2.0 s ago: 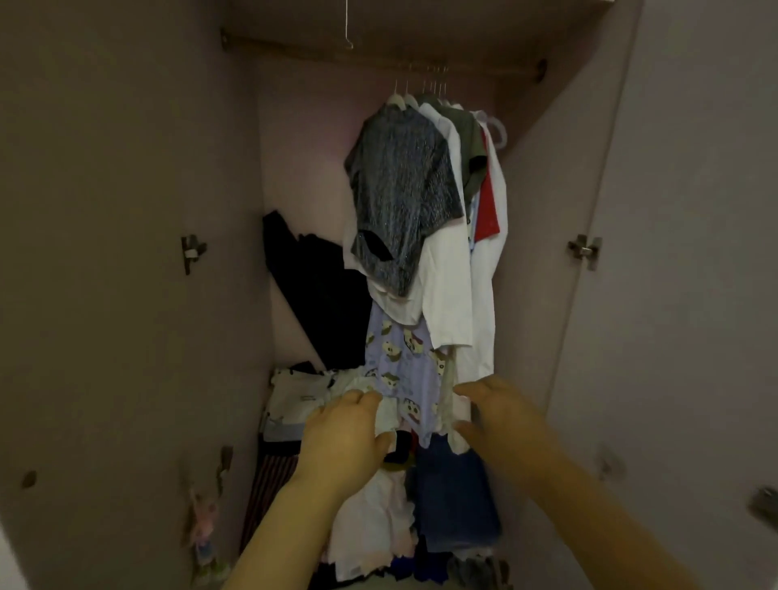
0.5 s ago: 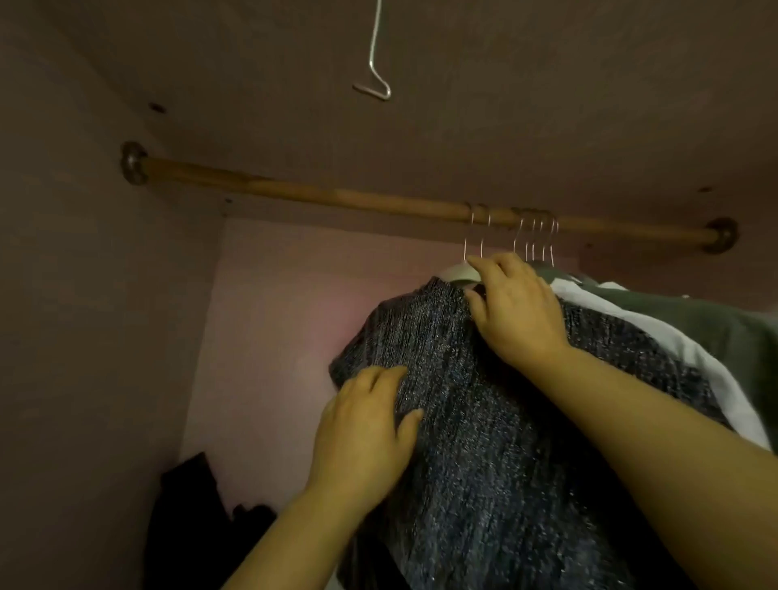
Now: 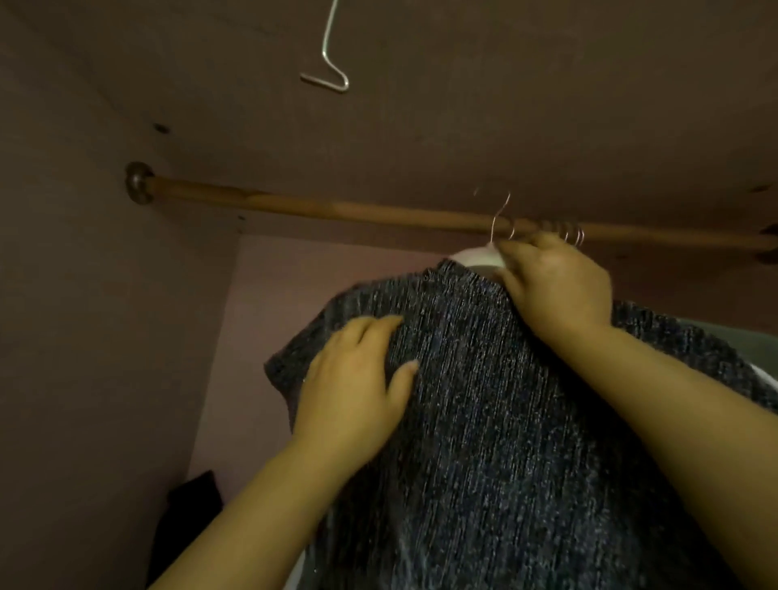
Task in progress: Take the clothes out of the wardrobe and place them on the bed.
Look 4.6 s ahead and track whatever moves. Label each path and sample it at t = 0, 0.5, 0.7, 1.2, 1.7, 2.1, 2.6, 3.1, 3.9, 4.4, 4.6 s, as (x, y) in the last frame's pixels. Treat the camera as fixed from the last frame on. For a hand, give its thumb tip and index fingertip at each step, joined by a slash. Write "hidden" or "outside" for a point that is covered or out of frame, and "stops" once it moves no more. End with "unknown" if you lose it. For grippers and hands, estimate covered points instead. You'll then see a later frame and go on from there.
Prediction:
dark gray sparkly top on hanger: (498, 444) outside hidden hidden hidden hidden hidden hidden hidden hidden hidden
left hand: (415, 353)/(398, 301) (422, 580)/(392, 482) outside unknown
right hand: (493, 263)/(494, 241) (449, 565)/(438, 500) outside unknown

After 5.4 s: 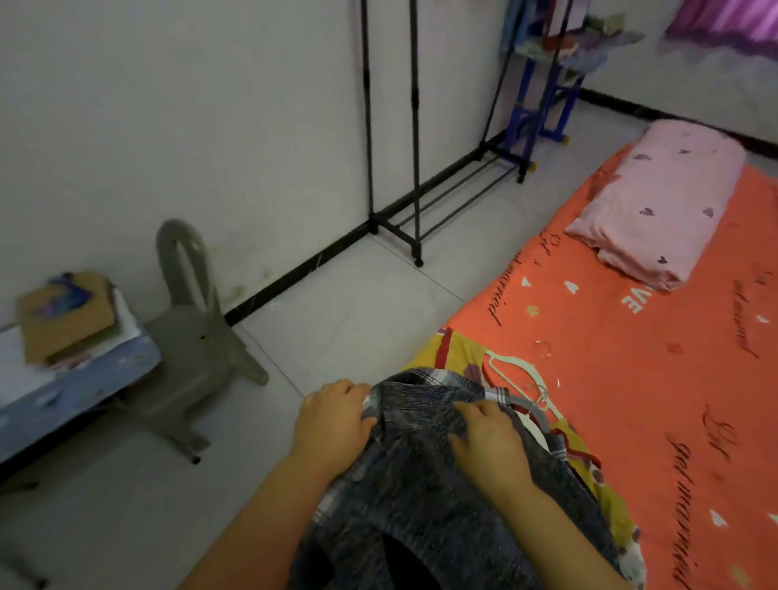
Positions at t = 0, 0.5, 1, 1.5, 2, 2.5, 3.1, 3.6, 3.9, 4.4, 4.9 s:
left hand: (377, 406)/(371, 373) outside unknown
right hand: (447, 427)/(454, 390) outside unknown

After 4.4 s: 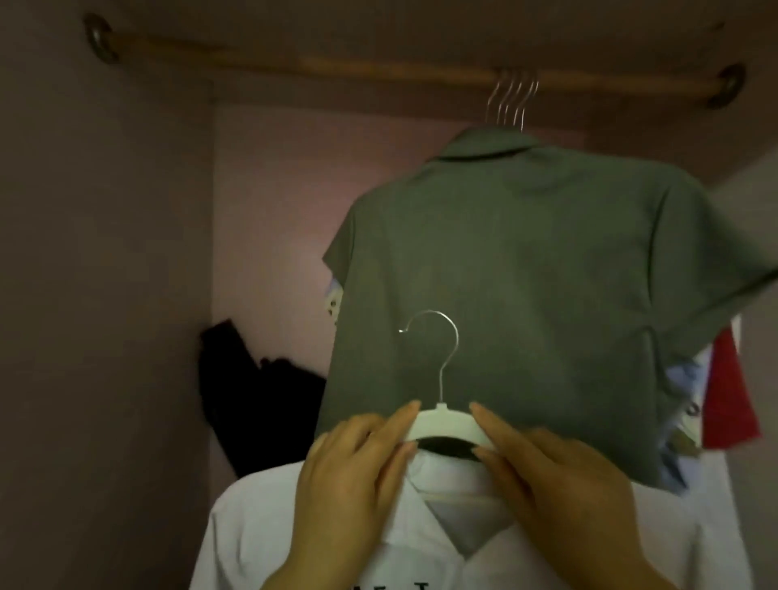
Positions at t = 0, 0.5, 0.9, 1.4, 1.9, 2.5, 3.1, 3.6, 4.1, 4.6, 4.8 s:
white lettered shirt on hanger: (456, 553) outside hidden hidden hidden hidden hidden hidden hidden hidden hidden
left hand: (413, 442)/(420, 400) outside unknown
right hand: (489, 441)/(473, 408) outside unknown

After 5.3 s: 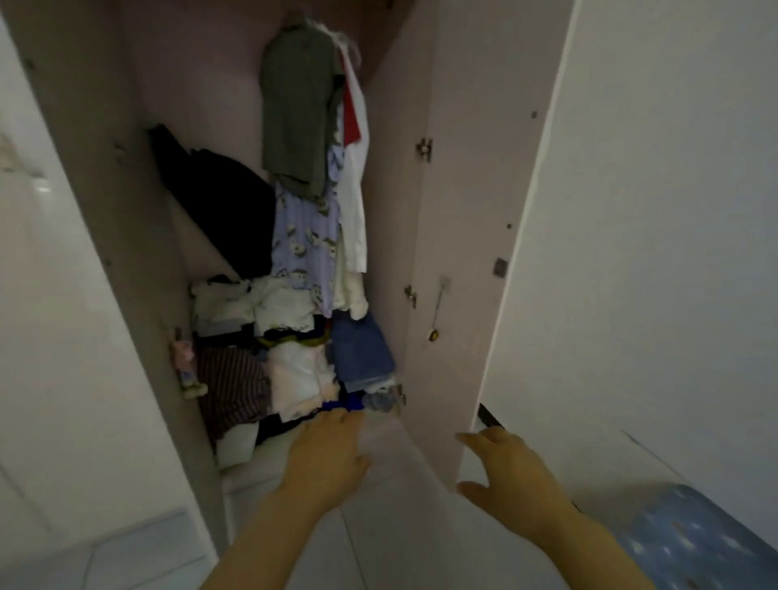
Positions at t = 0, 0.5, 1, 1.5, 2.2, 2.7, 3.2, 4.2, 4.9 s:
olive green collared shirt on hanger: (298, 110) (298, 110) (298, 110) (298, 110) (307, 93) (297, 86) (309, 159) (393, 320) outside
left hand: (379, 441)/(369, 403) (337, 284)/(326, 259) (305, 180)/(296, 161) (297, 108)/(284, 87) (281, 69)/(271, 49) (274, 42)/(260, 14) (299, 144)/(291, 121) (398, 297)/(409, 270) outside
right hand: (449, 477)/(450, 420) (368, 292)/(363, 270) (325, 188)/(323, 169) (300, 97)/(294, 73) (305, 50)/(311, 15) (301, 40)/(311, 10) (319, 139)/(325, 121) (418, 299)/(442, 283) unknown

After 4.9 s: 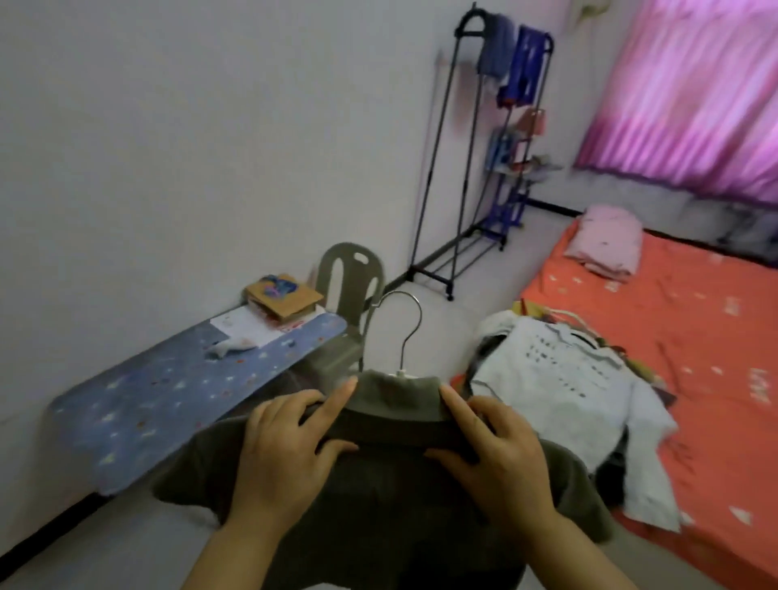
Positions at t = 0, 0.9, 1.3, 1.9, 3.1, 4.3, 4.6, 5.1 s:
olive green collared shirt on hanger: (389, 517) (596, 350) (594, 330) (583, 345) hidden hidden hidden hidden
left hand: (346, 453)/(346, 379) (585, 313)/(598, 283) (586, 298)/(595, 273) (574, 315)/(570, 297) (395, 319)/(369, 314) unknown
right hand: (427, 448)/(442, 381) (635, 337)/(658, 303) (628, 314)/(646, 284) (604, 325)/(612, 314) (433, 304)/(417, 297) unknown

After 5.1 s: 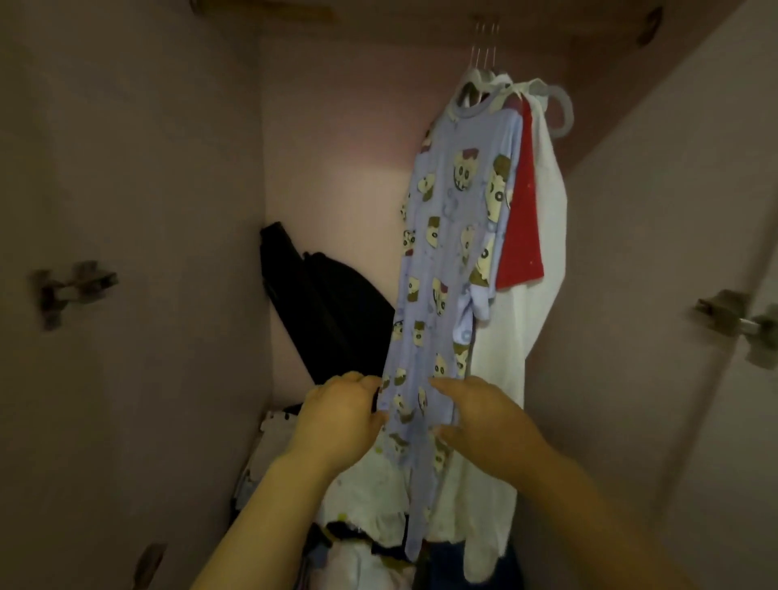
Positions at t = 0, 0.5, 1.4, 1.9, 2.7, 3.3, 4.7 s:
lavender cartoon-print nightgown on hanger: (444, 292) (444, 292) (486, 239) (486, 317) outside hidden hidden
left hand: (391, 400)/(387, 369) (412, 214)/(402, 184) (417, 103)/(405, 69) (433, 179)/(431, 150) outside unknown
right hand: (429, 418)/(424, 373) (421, 175)/(413, 138) (480, 63)/(483, 60) (476, 174)/(478, 153) outside unknown

